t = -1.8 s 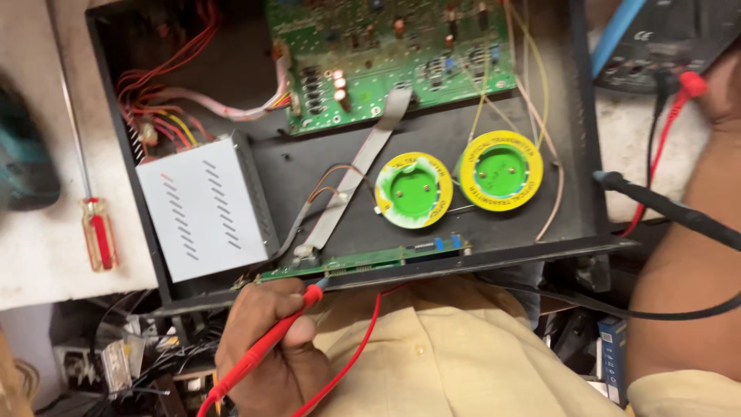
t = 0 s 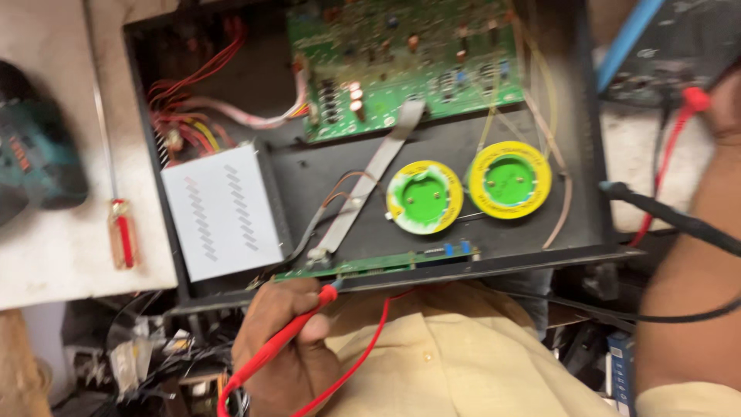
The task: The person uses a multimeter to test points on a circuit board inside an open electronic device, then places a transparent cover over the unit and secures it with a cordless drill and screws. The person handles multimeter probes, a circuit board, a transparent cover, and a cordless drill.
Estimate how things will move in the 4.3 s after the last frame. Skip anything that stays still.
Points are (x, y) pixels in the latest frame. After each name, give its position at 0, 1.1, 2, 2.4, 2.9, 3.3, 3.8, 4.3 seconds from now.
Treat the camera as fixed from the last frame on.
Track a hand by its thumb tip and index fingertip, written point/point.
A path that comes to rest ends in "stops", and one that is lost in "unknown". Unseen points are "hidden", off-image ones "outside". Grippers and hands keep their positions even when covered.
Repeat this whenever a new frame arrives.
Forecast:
red multimeter probe: (281, 337) outside outside outside outside outside outside outside
blue and black digital multimeter: (674, 41) outside (739, 69) (736, 63) outside outside (727, 51) (737, 58)
left hand: (331, 306)/(313, 294) outside (305, 416)/(289, 406) (309, 406)/(293, 401) (309, 410)/(287, 403) (313, 407)/(292, 403) (308, 411)/(290, 401) (314, 408)/(293, 402)

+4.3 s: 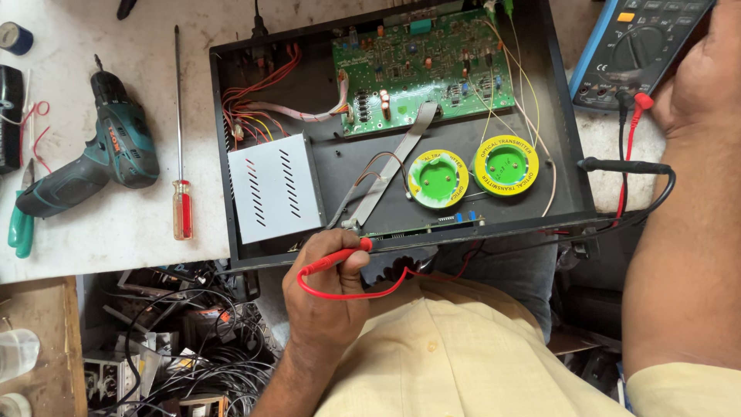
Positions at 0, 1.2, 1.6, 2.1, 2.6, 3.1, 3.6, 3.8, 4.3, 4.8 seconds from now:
red multimeter probe: (333, 258) (333, 251) (334, 253) (334, 253) (333, 257) (345, 251) stops
left hand: (364, 248)/(350, 240) (362, 246)/(351, 234) (366, 244)/(352, 233) (366, 242)/(353, 232) (364, 248)/(353, 234) (377, 244)/(366, 231) stops
right hand: (720, 13)/outside outside outside outside (726, 0)/outside (723, 7)/outside (725, 2)/outside outside outside (724, 1)/outside

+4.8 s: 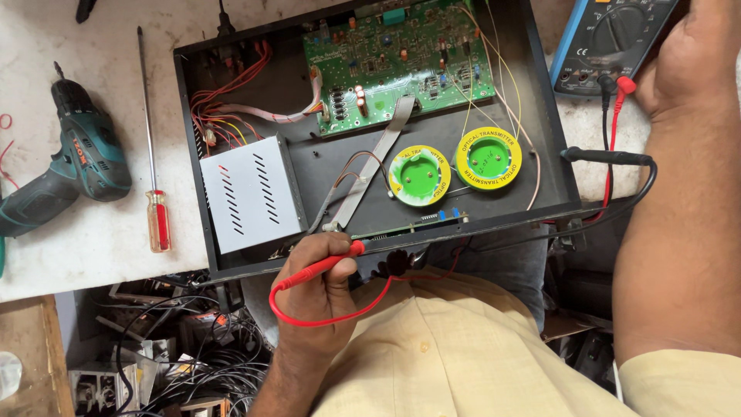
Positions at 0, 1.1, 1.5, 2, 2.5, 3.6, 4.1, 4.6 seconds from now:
red multimeter probe: (318, 268) (323, 265) (322, 266) (327, 263) (327, 263) stops
left hand: (354, 257)/(339, 241) (357, 250)/(342, 242) (359, 252)/(342, 241) (360, 251)/(345, 238) (363, 249)/(346, 238) (361, 250)/(348, 239) (365, 245)/(351, 238) (366, 246)/(352, 237)

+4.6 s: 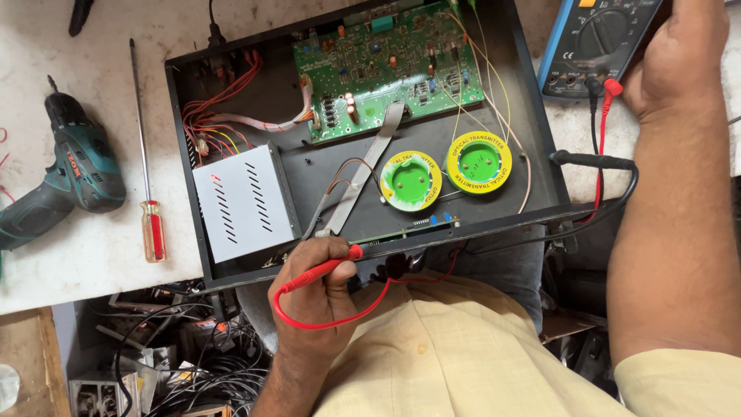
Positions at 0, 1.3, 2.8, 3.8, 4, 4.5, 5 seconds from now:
red multimeter probe: (318, 271) (321, 270) (321, 269) (447, 248) (437, 173) (440, 69) (438, 70)
blue and black digital multimeter: (604, 30) (604, 31) (603, 30) (605, 22) (609, 18) (616, 4) outside
left hand: (353, 257)/(338, 248) (356, 255)/(341, 246) (357, 255)/(340, 244) (472, 239)/(467, 193) (460, 164)/(463, 131) (455, 66)/(455, 51) (450, 68)/(451, 51)

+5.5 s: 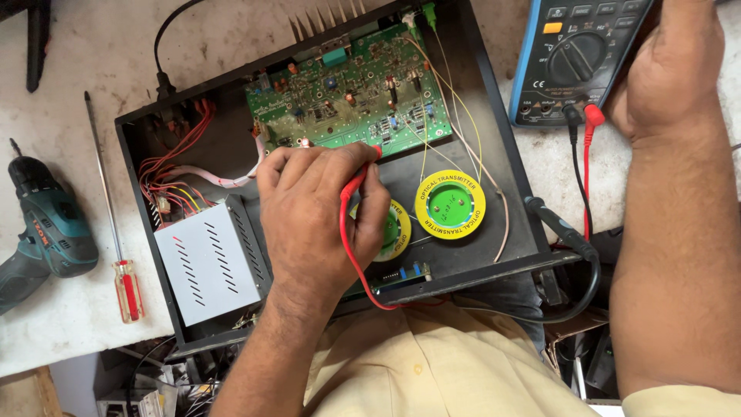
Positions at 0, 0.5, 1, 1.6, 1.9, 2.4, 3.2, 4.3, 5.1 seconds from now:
red multimeter probe: (359, 175) (355, 178) (352, 185) (353, 183) (351, 182) (358, 185) (361, 186) (360, 183) (293, 184)
left hand: (375, 169)/(371, 157) (373, 175)/(369, 160) (370, 178)/(366, 166) (368, 178)/(364, 163) (368, 177)/(364, 163) (377, 178)/(372, 163) (378, 182)/(376, 167) (377, 178)/(375, 163) (309, 189)/(291, 162)

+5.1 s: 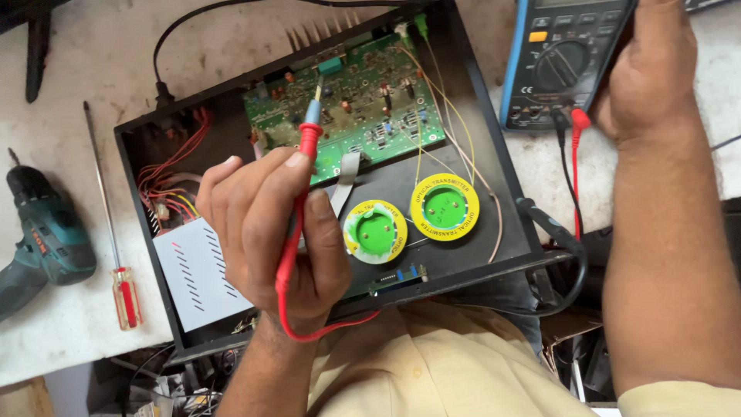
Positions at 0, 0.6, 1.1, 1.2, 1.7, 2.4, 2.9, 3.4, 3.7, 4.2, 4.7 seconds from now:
red multimeter probe: (301, 180) (282, 170) (292, 158) (302, 163) (332, 171) (340, 171) (342, 178) (348, 188) (350, 187) (360, 179) (373, 100)
left hand: (315, 185)/(299, 158) (299, 154)/(280, 140) (306, 153)/(293, 133) (317, 158)/(310, 142) (346, 170)/(340, 153) (351, 171)/(347, 155) (354, 179)/(349, 161) (357, 191)/(352, 176) (359, 190)/(354, 174) (370, 183)/(367, 153) (399, 103)/(385, 99)
right hand: outside (629, 5)/(569, 2) (638, 10)/(577, 2) (642, 7)/(580, 2) (648, 7)/(582, 3) outside outside outside outside (667, 2)/outside outside

